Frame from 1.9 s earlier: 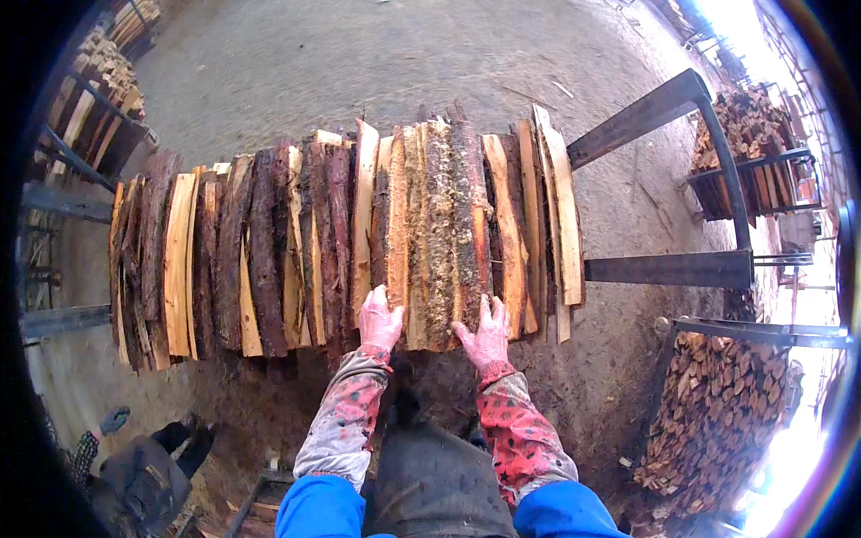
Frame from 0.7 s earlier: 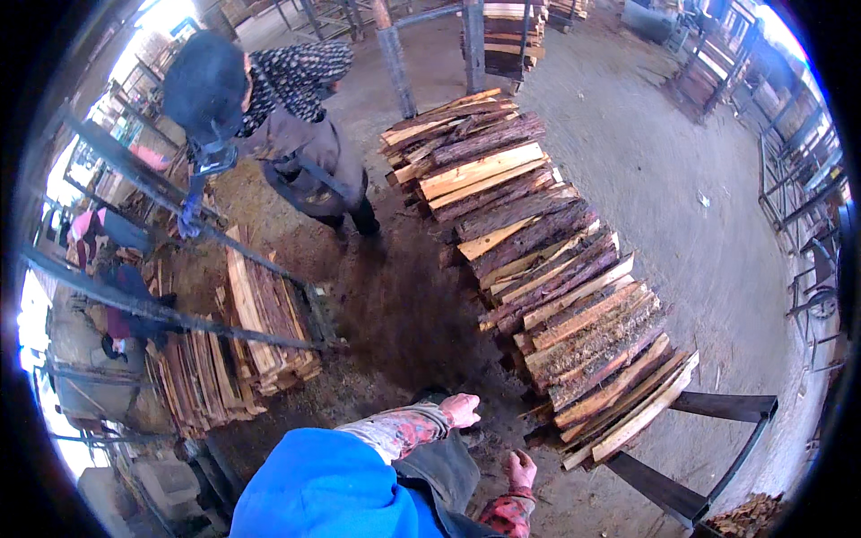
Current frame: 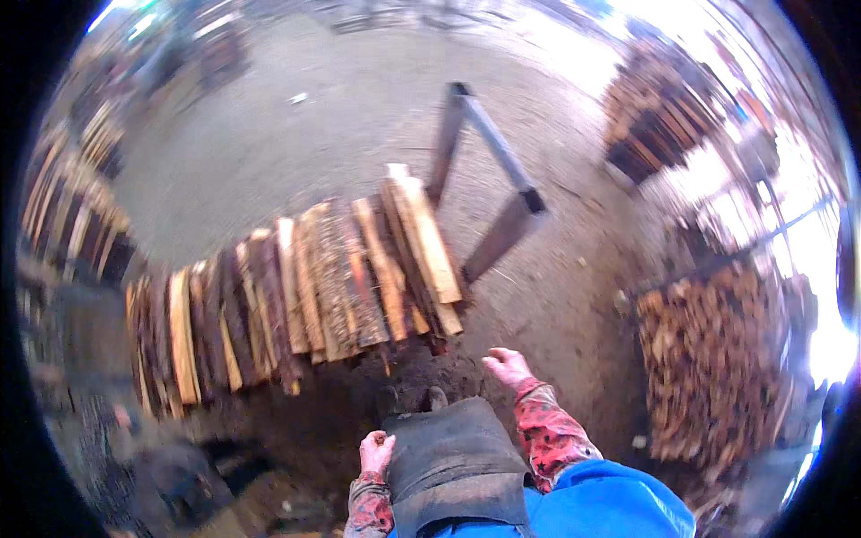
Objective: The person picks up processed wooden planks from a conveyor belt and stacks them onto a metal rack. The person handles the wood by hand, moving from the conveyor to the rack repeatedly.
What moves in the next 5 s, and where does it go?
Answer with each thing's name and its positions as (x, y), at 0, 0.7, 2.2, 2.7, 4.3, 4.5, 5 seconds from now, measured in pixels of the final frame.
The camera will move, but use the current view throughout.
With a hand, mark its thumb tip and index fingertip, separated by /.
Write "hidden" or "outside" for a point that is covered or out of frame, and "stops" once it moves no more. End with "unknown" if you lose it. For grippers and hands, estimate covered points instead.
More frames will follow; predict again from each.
left hand: (392, 438)/(384, 436) (397, 378)/(396, 371) (565, 326)/(557, 322) (578, 320)/(578, 316) (607, 358)/(607, 357) (604, 380)/(606, 374) (597, 395)/(598, 397)
right hand: (485, 360)/(490, 351) (496, 440)/(496, 443) (523, 450)/(511, 453) (523, 461)/(511, 459) (505, 323)/(502, 315) (515, 295)/(514, 291) (556, 266)/(551, 265)

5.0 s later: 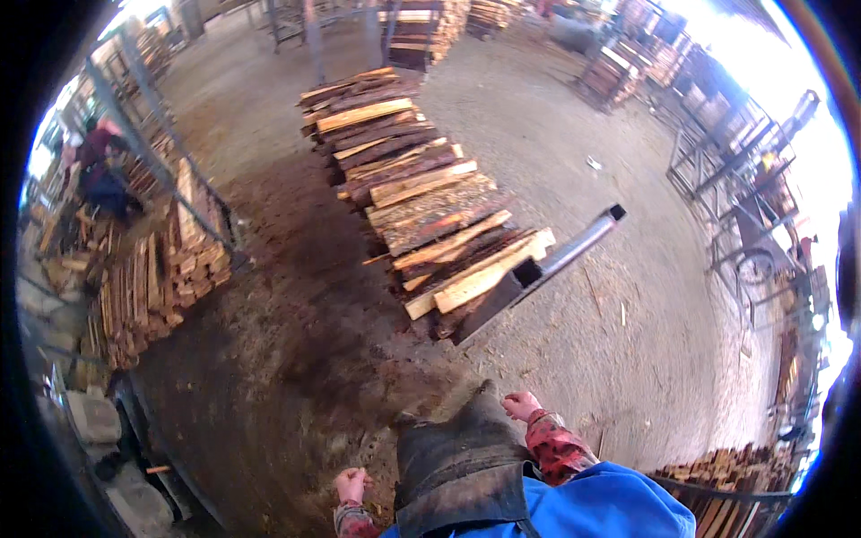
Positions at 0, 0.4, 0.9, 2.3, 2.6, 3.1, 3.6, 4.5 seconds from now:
left hand: (363, 469)/(362, 472) (440, 418)/(432, 417) (537, 359)/(527, 356) (570, 257)/(547, 257) (569, 270)/(549, 278) (576, 264)/(570, 273) (558, 287)/(559, 303) (498, 154)/(508, 160)
right hand: (503, 403)/(504, 402) (557, 420)/(554, 420) (589, 408)/(585, 410) (660, 293)/(659, 299) (644, 280)/(643, 287) (639, 244)/(636, 247) (601, 179)/(603, 182) (573, 140)/(577, 145)

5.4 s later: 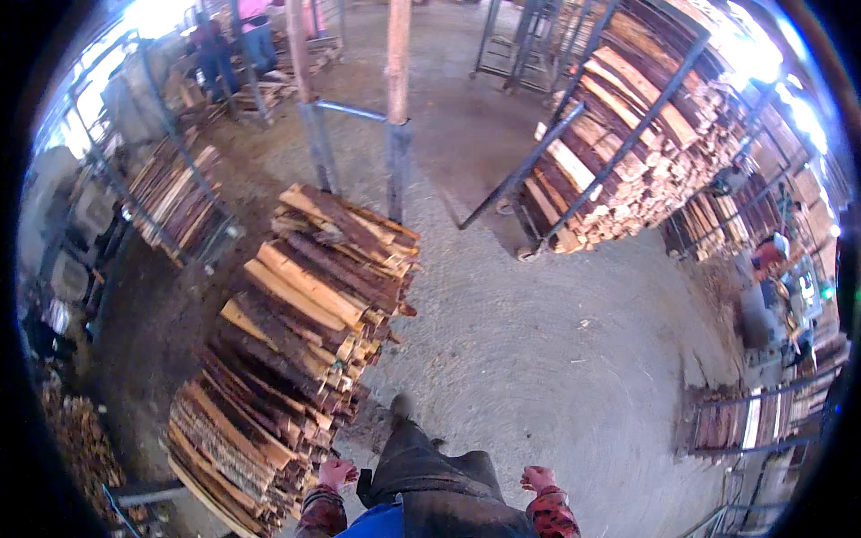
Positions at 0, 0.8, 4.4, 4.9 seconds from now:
left hand: (349, 461)/(351, 465) (353, 176)/(348, 172) unknown
right hand: (524, 469)/(524, 469) (517, 445)/(513, 450) (574, 341)/(571, 350) (575, 345)/(571, 354)

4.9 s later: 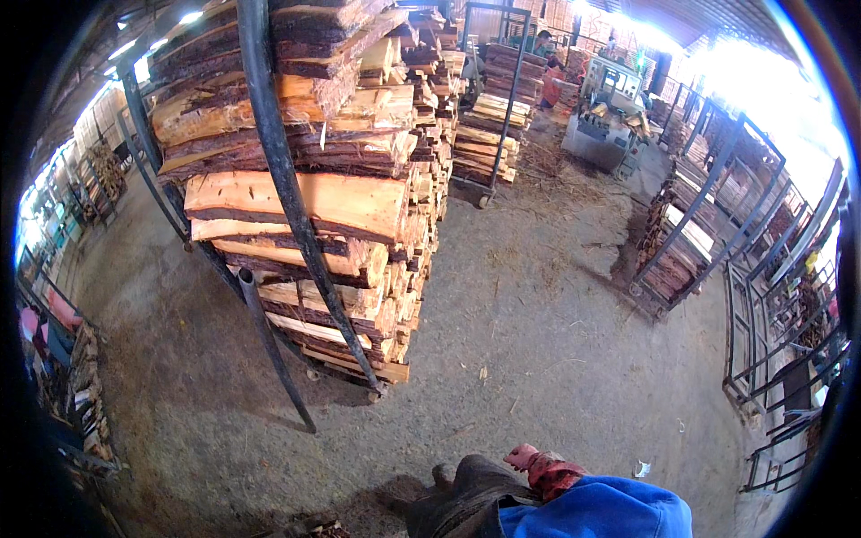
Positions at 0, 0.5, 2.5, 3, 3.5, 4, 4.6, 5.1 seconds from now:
right hand: (503, 459)/(509, 462) (501, 457)/(507, 459) (491, 422)/(496, 424) (451, 403)/(451, 401) (365, 442)/(362, 440) (206, 516)/(205, 513) unknown

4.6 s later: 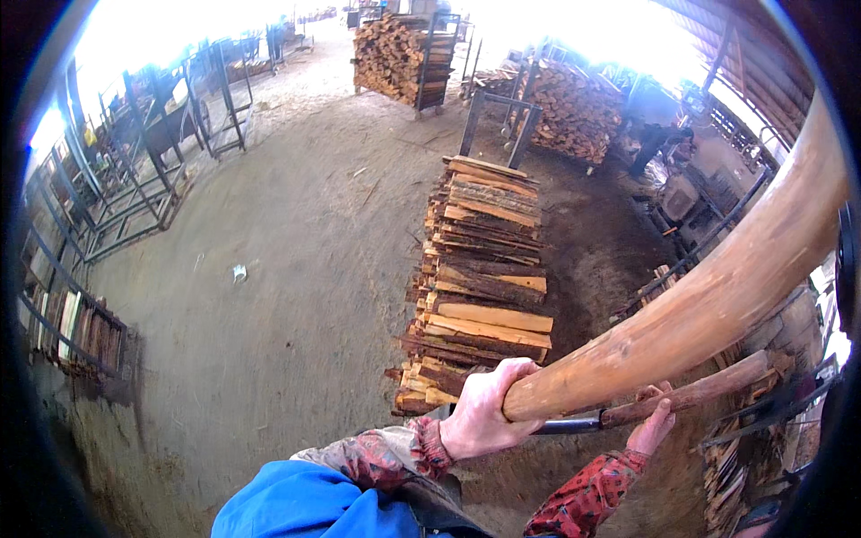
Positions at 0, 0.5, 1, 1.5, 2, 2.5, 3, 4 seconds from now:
left hand: (545, 419)/(537, 366) (534, 409)/(534, 362) (390, 329)/(381, 305) (299, 252)/(289, 244) (253, 232)/(247, 230) (253, 238)/(251, 243) (445, 452)/(368, 327) (476, 398)/(441, 356)
right hand: (669, 399)/(659, 385) (656, 389)/(655, 394) (570, 395)/(576, 391) (474, 403)/(490, 380) (423, 407)/(437, 386) (414, 417)/(424, 389) (404, 430)/(409, 392) (406, 424)/(404, 401)

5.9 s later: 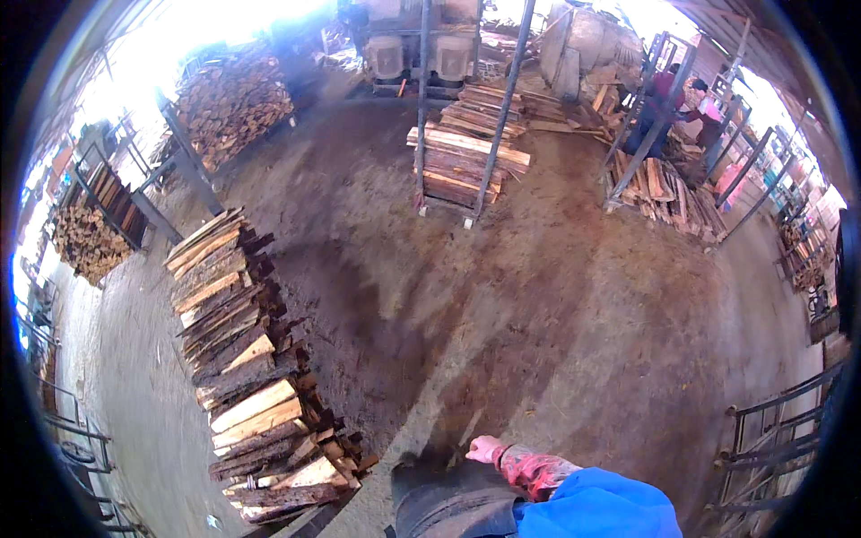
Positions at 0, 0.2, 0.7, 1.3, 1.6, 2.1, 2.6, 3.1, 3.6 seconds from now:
left hand: (303, 472)/(279, 460) (326, 448)/(310, 441) (337, 434)/(329, 434) (346, 420)/(341, 423) (353, 412)/(349, 417) (361, 407)/(359, 412) (370, 410)/(370, 415) (381, 420)/(385, 428) (381, 408)/(385, 419)
right hand: (466, 456)/(473, 452) (439, 451)/(445, 447) (414, 407)/(422, 405) (426, 389)/(431, 388) (469, 360)/(474, 359) (469, 362)/(475, 364) (498, 359)/(504, 363) (512, 364)/(516, 370) (508, 349)/(511, 356)

